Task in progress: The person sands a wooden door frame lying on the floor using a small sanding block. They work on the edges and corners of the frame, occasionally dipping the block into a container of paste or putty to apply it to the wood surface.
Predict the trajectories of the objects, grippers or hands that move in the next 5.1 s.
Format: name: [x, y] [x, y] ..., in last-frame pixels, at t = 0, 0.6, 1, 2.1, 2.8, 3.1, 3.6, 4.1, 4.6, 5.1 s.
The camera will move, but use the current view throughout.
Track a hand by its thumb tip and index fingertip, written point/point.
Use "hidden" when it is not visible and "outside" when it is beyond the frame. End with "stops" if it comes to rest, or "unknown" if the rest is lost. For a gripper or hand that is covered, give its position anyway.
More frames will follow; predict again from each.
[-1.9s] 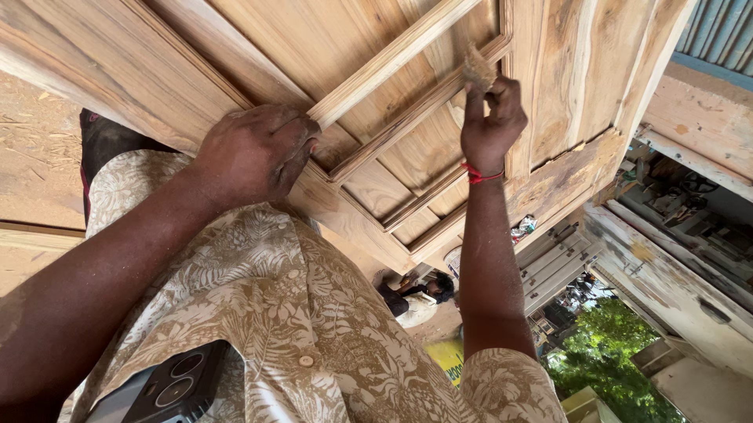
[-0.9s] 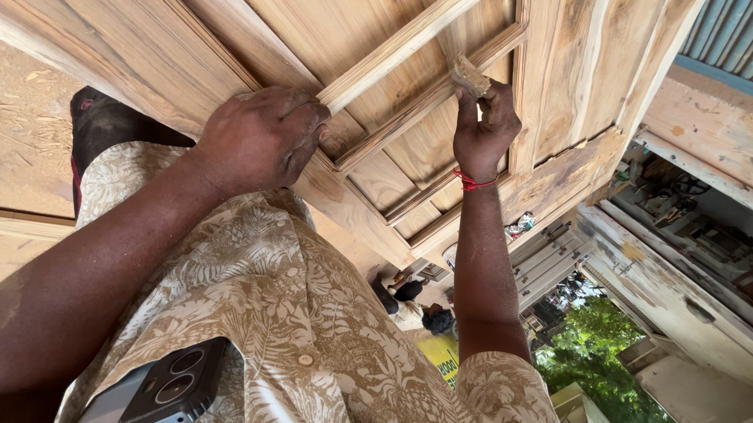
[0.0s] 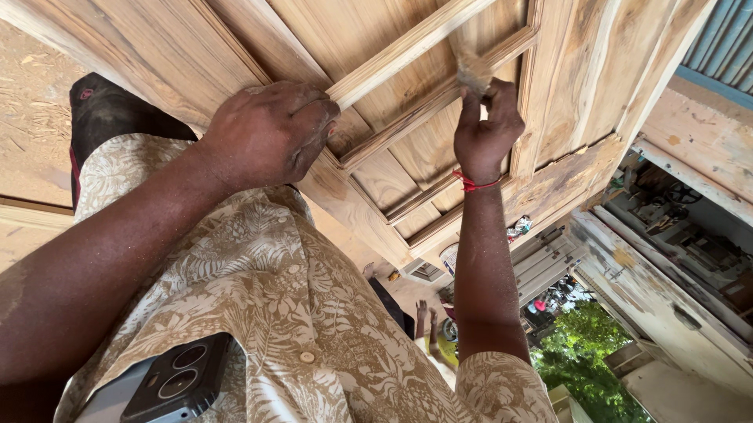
flat metal putty scraper: [473, 71] [485, 82] [429, 120] [447, 86] [449, 148] [429, 142] [374, 102] [377, 87] [347, 84] [306, 93]
left hand: [325, 131]/[328, 106] [322, 131]/[326, 107] [321, 130]/[326, 106] [317, 125]/[314, 101] [326, 134]/[355, 90] [348, 146]/[356, 121] [369, 144]/[369, 127] [361, 139]/[353, 127] [342, 122]/[336, 120] [297, 133]/[284, 129]
right hand: [466, 86]/[476, 83] [474, 89]/[484, 92] [457, 123]/[451, 119] [470, 88]/[469, 81] [431, 166]/[448, 161] [427, 166]/[439, 151] [388, 147]/[422, 119] [376, 147]/[384, 116] [388, 141]/[395, 121] [408, 120]/[397, 103]

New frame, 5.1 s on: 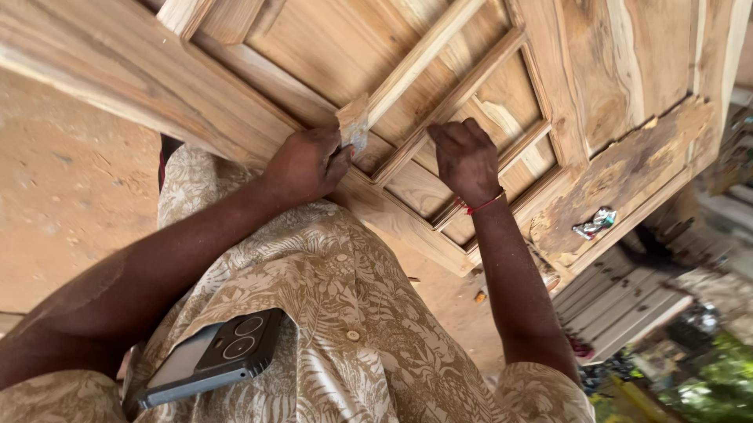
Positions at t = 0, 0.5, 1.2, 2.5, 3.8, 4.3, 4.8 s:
flat metal putty scraper: [354, 125] [366, 131] [369, 133] [371, 132] [325, 85] [427, 199] [523, 251]
left hand: [348, 156]/[338, 154] [359, 159]/[346, 154] [358, 158]/[347, 155] [358, 158]/[348, 152] [322, 113]/[327, 110] [413, 214]/[401, 217] [339, 178]/[330, 161]
right hand: [442, 142]/[430, 129] [451, 135]/[440, 125] [452, 134]/[441, 125] [443, 148]/[426, 139] [407, 159]/[402, 127] [428, 214]/[433, 195] [521, 250]/[528, 242]

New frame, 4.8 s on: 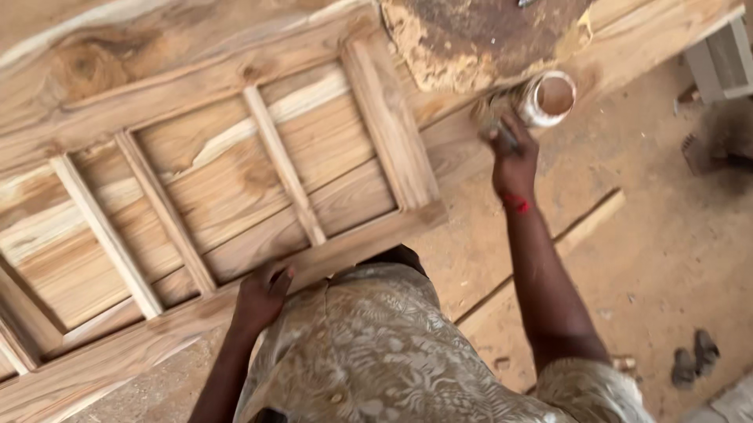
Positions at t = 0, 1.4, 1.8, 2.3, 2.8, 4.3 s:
flat metal putty scraper: [499, 127] hidden [680, 6] [657, 115] [616, 104] outside
crumpled foil packet: [566, 2] [566, 2] [566, 2] outside outside outside
left hand: [291, 270]/[285, 265] [309, 277]/[300, 268] [447, 97]/[450, 99] [518, 39]/[545, 55] outside outside
right hand: [494, 130]/[495, 114] outside [685, 16]/outside [661, 120]/[661, 108] [619, 110]/[621, 96] [522, 7]/outside

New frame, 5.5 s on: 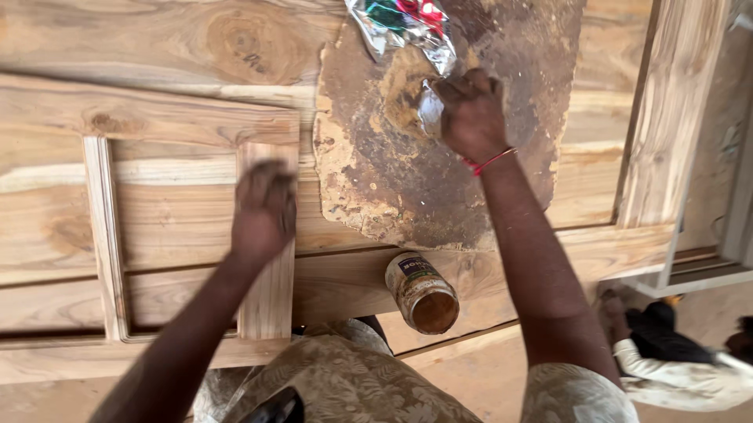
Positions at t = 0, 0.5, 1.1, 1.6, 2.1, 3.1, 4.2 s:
flat metal putty scraper: [432, 108] [441, 86] [433, 84] [420, 93] [428, 91] [421, 91] [432, 97]
left hand: [294, 193]/[293, 176] [299, 206]/[293, 184] [296, 206]/[292, 182] [296, 208]/[293, 183] [296, 205]/[291, 179] [297, 209]/[292, 185] [299, 214]/[294, 188]
right hand: [452, 108]/[434, 86] [465, 86]/[441, 74] [427, 141]/[425, 96] [440, 98]/[419, 84] [455, 97]/[430, 86] [439, 121]/[419, 115] [448, 106]/[437, 85]

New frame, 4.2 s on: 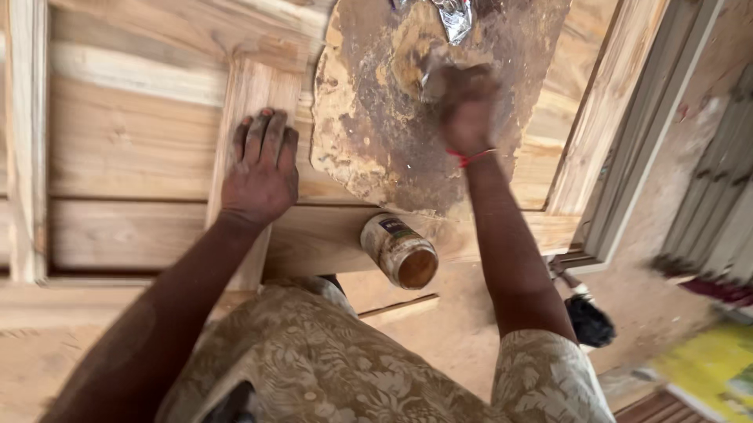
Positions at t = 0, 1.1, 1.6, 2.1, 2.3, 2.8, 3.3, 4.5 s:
left hand: [288, 163]/[287, 133] [287, 159]/[288, 127] [287, 151]/[287, 122] [289, 155]/[288, 124] [287, 154]/[287, 123] [287, 155]/[286, 124] [288, 157]/[287, 126] [288, 148]/[288, 118]
right hand: [447, 92]/[443, 68] [469, 96]/[451, 78] [431, 127]/[432, 92] [452, 90]/[431, 76] [473, 87]/[446, 68] [469, 83]/[455, 59] [467, 82]/[450, 63] [425, 125]/[429, 94]

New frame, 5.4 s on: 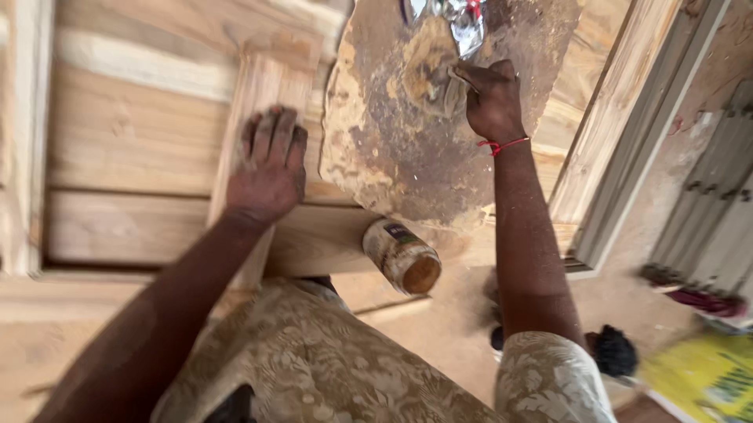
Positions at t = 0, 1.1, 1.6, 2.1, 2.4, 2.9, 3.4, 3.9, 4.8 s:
flat metal putty scraper: [456, 87] [444, 86] [457, 66] [321, 230] [285, 246] [131, 246] [155, 252] [165, 250] [23, 252]
left hand: [297, 161]/[297, 131] [296, 156]/[296, 123] [275, 182]/[256, 150] [124, 345]/[120, 341] [119, 319]/[120, 302] [123, 348]/[119, 333] [121, 350]/[114, 339] [103, 350]/[100, 340] outside
right hand: [476, 90]/[460, 70] [441, 124]/[436, 99] [496, 113]/[486, 103] [342, 241]/[322, 221] [295, 257]/[279, 231] [185, 270]/[137, 263] [187, 265]/[158, 258] [192, 259]/[161, 255] [31, 259]/[6, 233]

